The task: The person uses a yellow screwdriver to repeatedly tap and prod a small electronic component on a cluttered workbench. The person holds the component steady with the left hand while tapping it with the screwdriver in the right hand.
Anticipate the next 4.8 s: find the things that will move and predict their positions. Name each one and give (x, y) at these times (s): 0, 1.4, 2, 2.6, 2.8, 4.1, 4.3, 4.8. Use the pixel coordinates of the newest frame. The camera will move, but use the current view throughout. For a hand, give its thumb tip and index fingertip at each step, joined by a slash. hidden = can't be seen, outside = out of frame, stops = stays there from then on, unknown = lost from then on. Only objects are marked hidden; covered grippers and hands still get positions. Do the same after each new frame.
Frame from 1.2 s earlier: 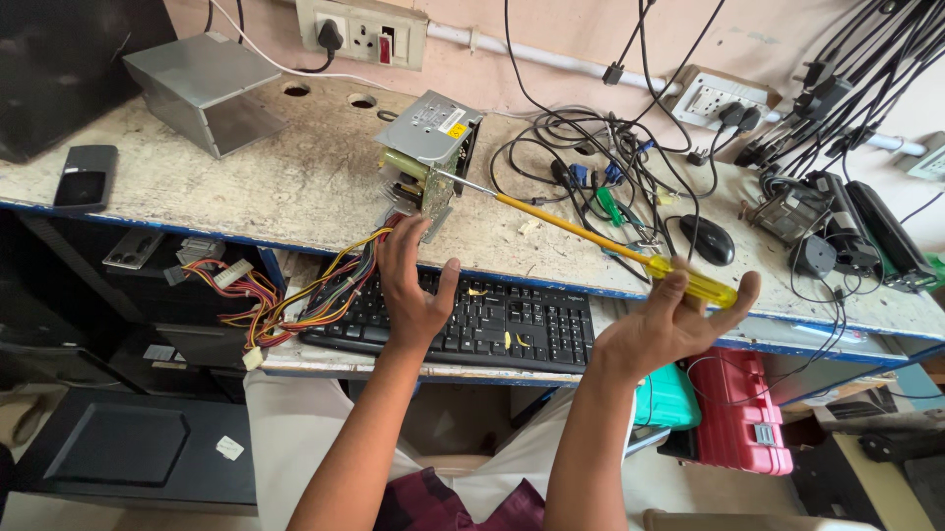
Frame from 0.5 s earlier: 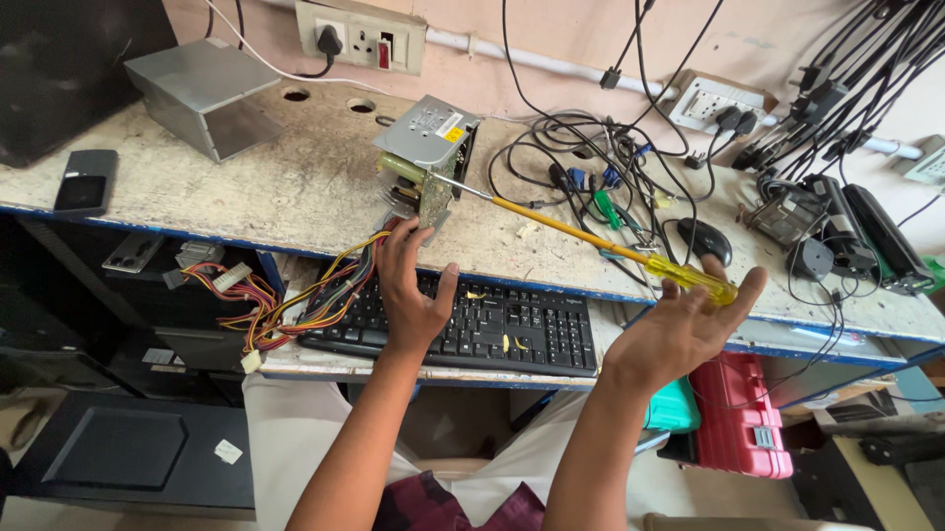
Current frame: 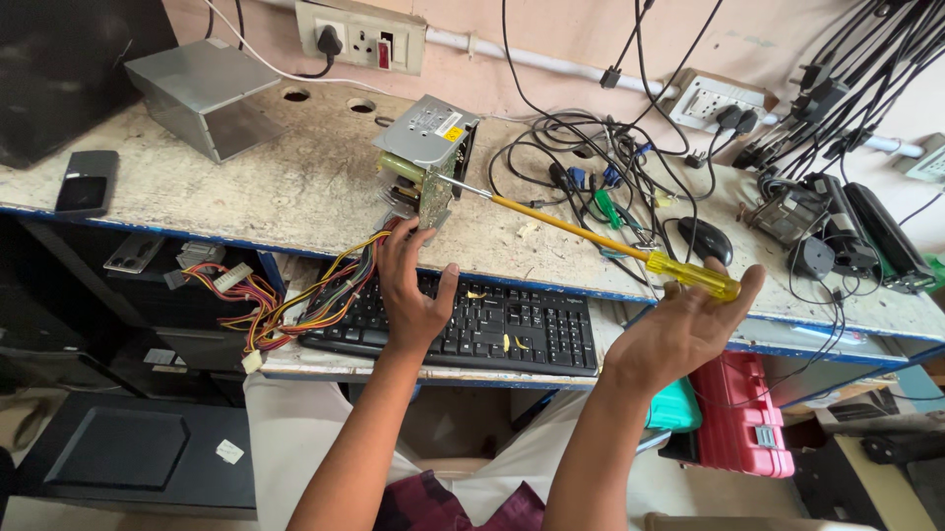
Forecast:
long yellow screwdriver: (588, 236) (580, 233) (575, 242) (576, 243) (572, 240) (569, 244) (565, 246) (571, 241)
left hand: (456, 264)/(430, 231) (453, 265)/(432, 235) (455, 264)/(434, 236) (453, 266)/(434, 241) (442, 259)/(426, 235) (423, 187)/(421, 154) stops
right hand: (708, 291)/(754, 275) (700, 285)/(750, 272) (690, 289)/(742, 278) (690, 294)/(741, 282) (677, 296)/(731, 285) (686, 304)/(727, 288) (687, 303)/(723, 287) (679, 299)/(726, 289)

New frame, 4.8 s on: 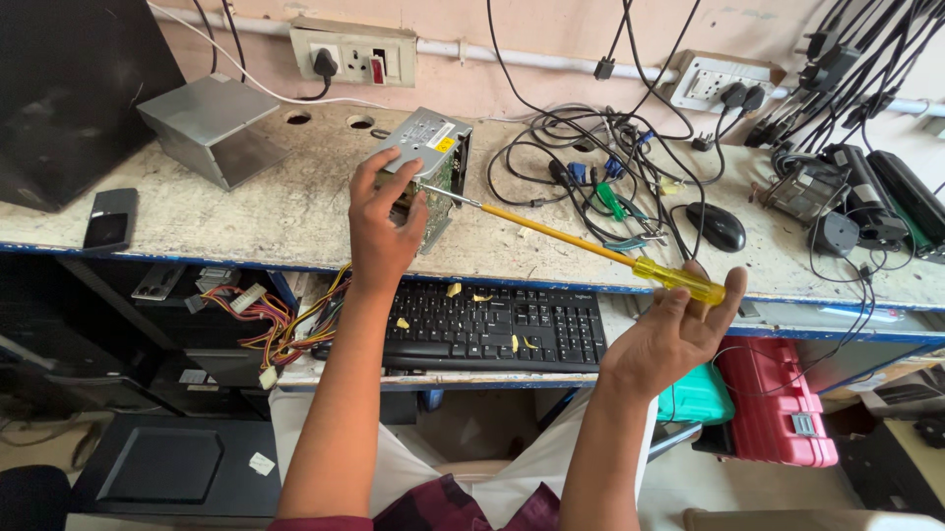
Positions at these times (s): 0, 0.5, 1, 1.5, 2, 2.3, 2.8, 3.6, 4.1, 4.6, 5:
long yellow screwdriver: (571, 237) (571, 245) (575, 244) (570, 243) (565, 244) (565, 249) (616, 272) (645, 281) stops
left hand: (421, 198)/(417, 166) (423, 198)/(423, 166) (424, 199)/(423, 166) (425, 200)/(424, 166) (425, 201)/(423, 167) (422, 200)/(420, 168) (495, 242)/(495, 214) (513, 242)/(517, 227) (474, 231)/(500, 213) (527, 261)/(534, 250) (527, 261)/(534, 248)
right hand: (685, 289)/(736, 275) (693, 290)/(735, 277) (703, 300)/(740, 281) (697, 297)/(735, 280) (704, 296)/(722, 270) (703, 297)/(715, 275) (743, 322)/(755, 306) (766, 341)/(779, 328) stops

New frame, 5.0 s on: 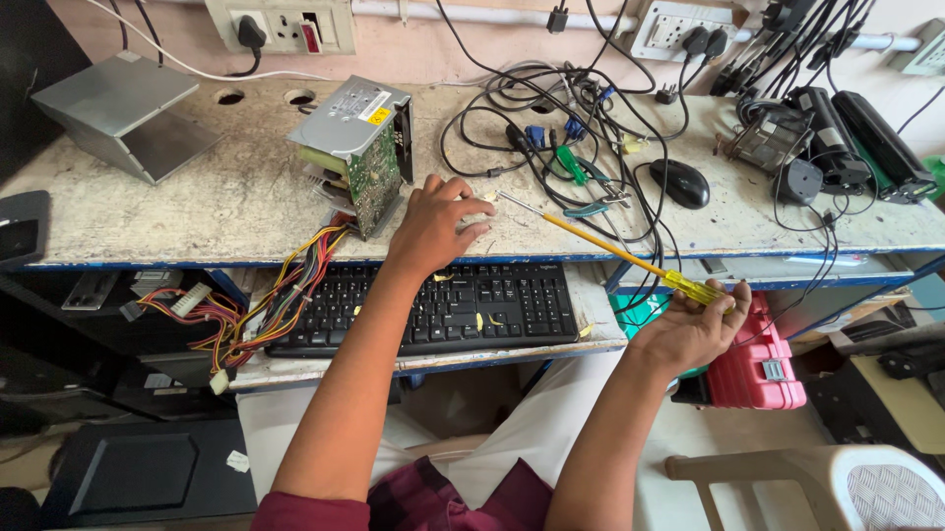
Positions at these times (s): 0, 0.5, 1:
left hand: (486, 234)/(492, 219) (470, 205)/(466, 200) (471, 210)/(473, 200)

